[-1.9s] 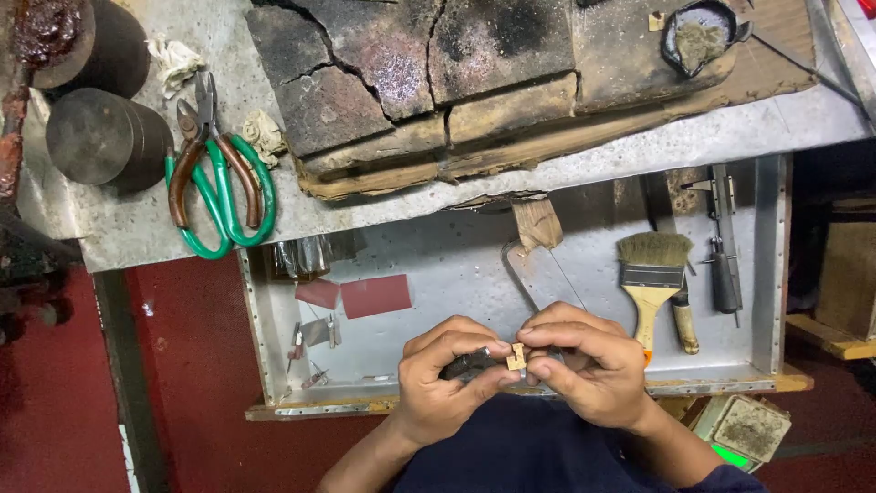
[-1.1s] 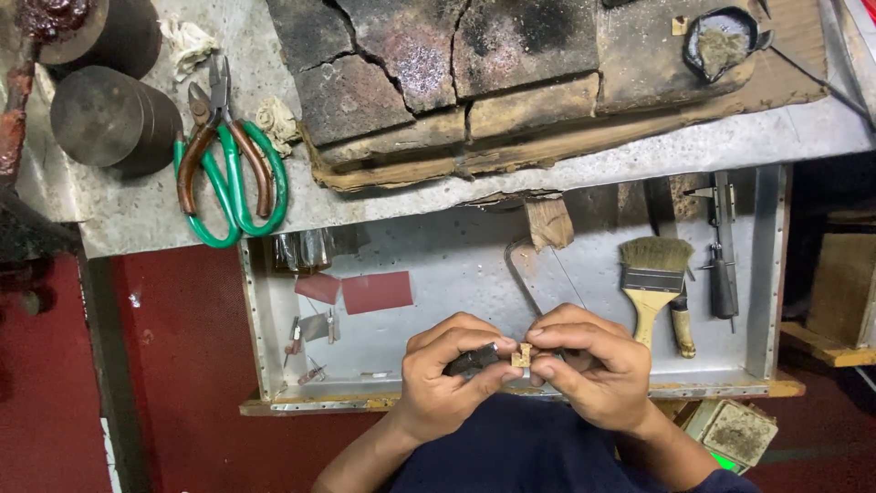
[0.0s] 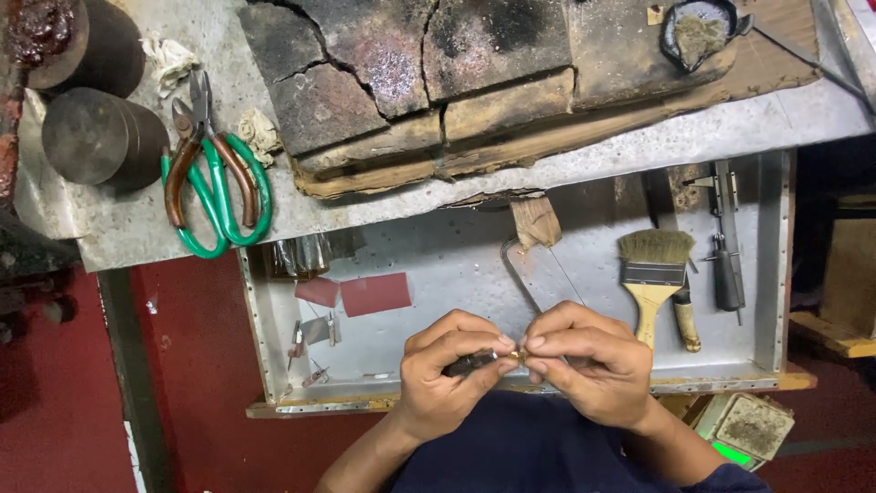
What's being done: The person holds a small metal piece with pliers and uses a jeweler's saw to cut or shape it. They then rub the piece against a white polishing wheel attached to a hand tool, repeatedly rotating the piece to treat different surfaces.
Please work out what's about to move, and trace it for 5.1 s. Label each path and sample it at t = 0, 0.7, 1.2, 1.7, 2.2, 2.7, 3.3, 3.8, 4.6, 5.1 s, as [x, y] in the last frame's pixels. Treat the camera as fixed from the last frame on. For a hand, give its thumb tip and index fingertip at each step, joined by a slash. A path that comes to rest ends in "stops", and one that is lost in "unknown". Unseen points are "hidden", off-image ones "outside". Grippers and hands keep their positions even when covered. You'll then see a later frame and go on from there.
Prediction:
left hand: [516, 362]/[507, 345] [503, 344]/[497, 339] [510, 360]/[502, 336] stops
right hand: [531, 359]/[530, 346] [523, 373]/[542, 340] [522, 373]/[540, 338] [528, 365]/[545, 338] [532, 362]/[547, 336] [535, 357]/[550, 332] stops

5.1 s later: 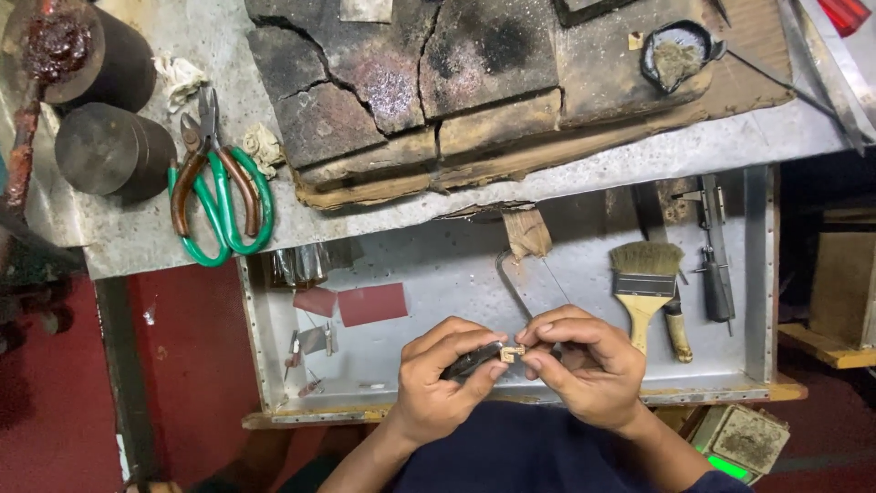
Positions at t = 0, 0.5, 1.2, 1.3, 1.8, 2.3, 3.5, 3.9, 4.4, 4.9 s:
small gold metal piece: [511, 353] [493, 339] [515, 344] [510, 344] [487, 339] [469, 334] [467, 326] [497, 329] [511, 334] [526, 339]
black-handled pliers: [472, 362] [459, 346] [485, 348] [481, 348] [458, 347] [437, 341] [434, 333] [463, 337] [477, 336] [490, 343]
jeweler's saw: [538, 303] [538, 303] [578, 340] [577, 324] [700, 363] hidden outside outside [722, 326] [707, 332]
left hand: [504, 362]/[499, 334] [489, 348]/[484, 325] [507, 356]/[497, 329] [502, 356]/[491, 328] [486, 349]/[484, 328] [465, 343]/[465, 323] [463, 333]/[462, 317] [492, 339]/[488, 316] [505, 342]/[507, 321] [518, 348]/[518, 328]
right hand: [529, 359]/[540, 333] [669, 283]/[664, 275] [661, 315]/[663, 289] [653, 322]/[660, 302] [679, 371]/[661, 357] [672, 216]/[644, 197] [658, 212]/[633, 208] [610, 292]/[607, 272] [534, 339]/[541, 317] [529, 346]/[531, 327]

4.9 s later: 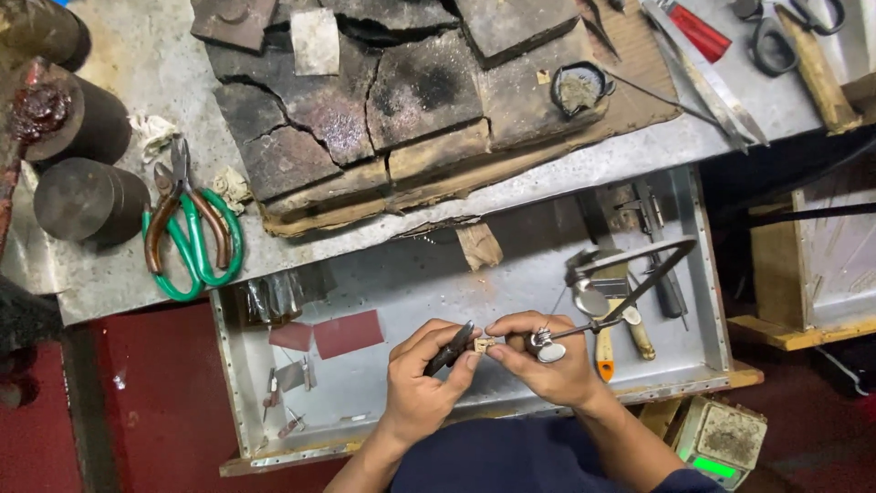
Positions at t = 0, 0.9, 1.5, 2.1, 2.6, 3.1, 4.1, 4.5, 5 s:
small gold metal piece: [485, 344] [486, 356] [491, 366] [488, 361] [481, 360] [478, 360] [449, 341] [456, 346] [457, 345]
black-handled pliers: [450, 349] [449, 361] [453, 374] [450, 370] [443, 368] [442, 366] [400, 340] [415, 342] [418, 344]
jeweler's saw: [602, 299] [629, 303] [635, 295] [635, 294] [626, 291] [621, 294] [510, 285] [521, 288] [520, 294]
left hand: [476, 350]/[475, 333] [484, 366]/[474, 347] [493, 377]/[475, 359] [484, 369]/[473, 355] [470, 364]/[466, 352] [469, 369]/[465, 351] [427, 345]/[423, 329] [439, 346]/[439, 333] [447, 346]/[444, 330]

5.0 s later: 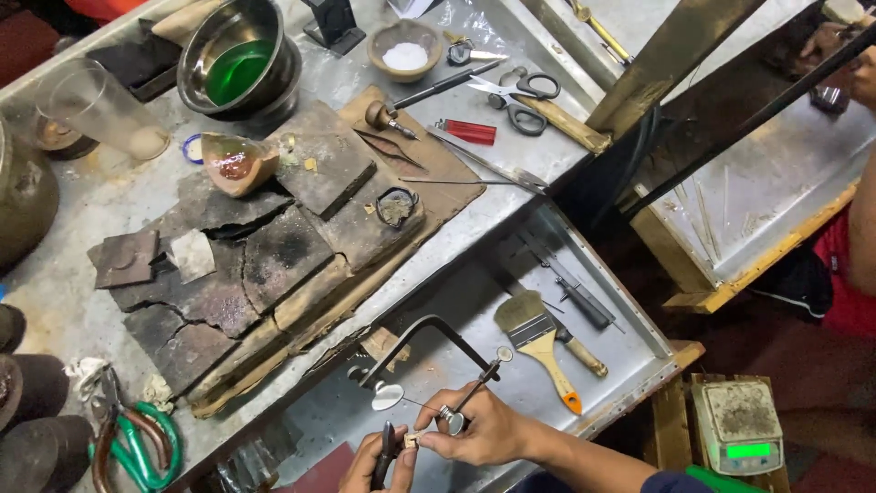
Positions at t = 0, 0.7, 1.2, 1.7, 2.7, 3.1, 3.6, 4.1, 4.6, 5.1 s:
small gold metal piece: [411, 440] [407, 441] [411, 443] [426, 435] [445, 414] [440, 412] [446, 411] [481, 370] [471, 376] [472, 373]
black-handled pliers: [385, 455] [375, 455] [380, 458] [401, 451] [407, 434] [403, 435] [411, 431] outside outside outside
jeweler's saw: [435, 370] [415, 379] [417, 386] [449, 387] [505, 379] [499, 379] [502, 378] [515, 355] [502, 360] [505, 359]
left hand: [412, 444]/[407, 429] [400, 448]/[395, 433] [405, 450]/[402, 434] [432, 445]/[414, 419] [413, 456]/[419, 420] [405, 456]/[411, 419] [416, 449]/[421, 415] outside outside outside
right hand: [421, 439]/[418, 427] [428, 439]/[423, 424] [430, 443]/[424, 426] [437, 441]/[424, 435] [469, 402]/[471, 381] [457, 400]/[467, 380] [461, 401]/[471, 386] [474, 370]/[485, 353] [471, 383]/[479, 362] [471, 374]/[480, 358]

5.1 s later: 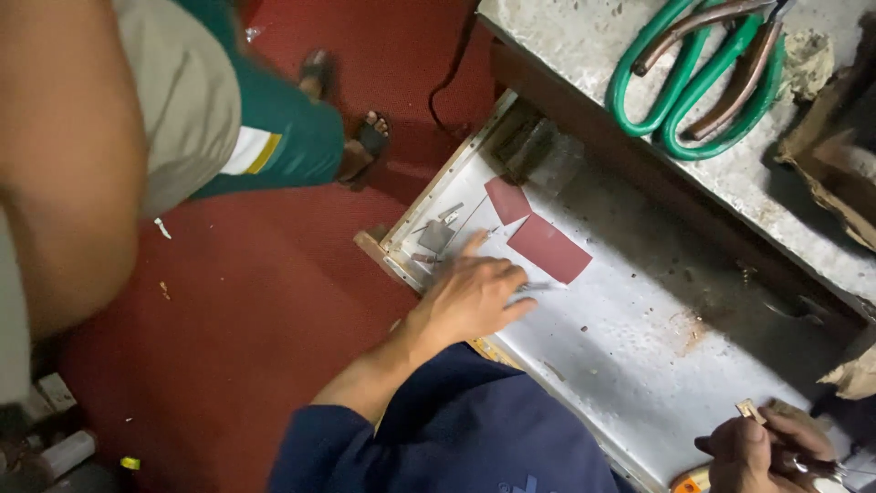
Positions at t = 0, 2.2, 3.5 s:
small gold metal piece: [749, 411] [767, 426] hidden
black-handled pliers: [530, 286] hidden [711, 367]
jeweler's saw: [814, 475] outside hidden
left hand: [538, 303]/[518, 289] [547, 457]/outside [721, 384]/[723, 379]
right hand: [757, 417]/[773, 419] [772, 437]/[780, 436] unknown

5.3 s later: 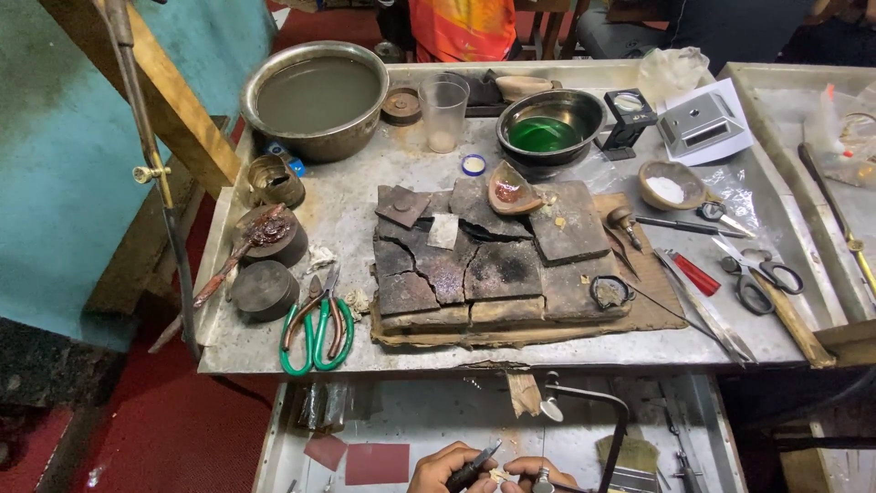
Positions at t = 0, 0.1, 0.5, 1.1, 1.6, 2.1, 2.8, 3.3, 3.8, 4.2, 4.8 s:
small gold metal piece: [497, 478] [495, 480] [497, 476] [538, 449] [523, 452] [522, 449] [518, 416] stops
black-handled pliers: [472, 468] [471, 472] [473, 469] [477, 470] [486, 463] [489, 460] hidden hidden hidden hidden hidden
jeweler's saw: hidden [585, 435] [586, 438] [662, 447] [629, 455] [623, 446] [608, 439] [580, 441] [536, 460] [535, 472] [534, 472]
left hand: [496, 475]/[496, 462] [493, 479]/[492, 466] [495, 477]/[497, 465] [479, 480]/[495, 446] [478, 483]/[498, 441] [477, 480]/[499, 441] [493, 460]/[508, 411] [490, 458]/[501, 408] [492, 467]/[506, 413] stops

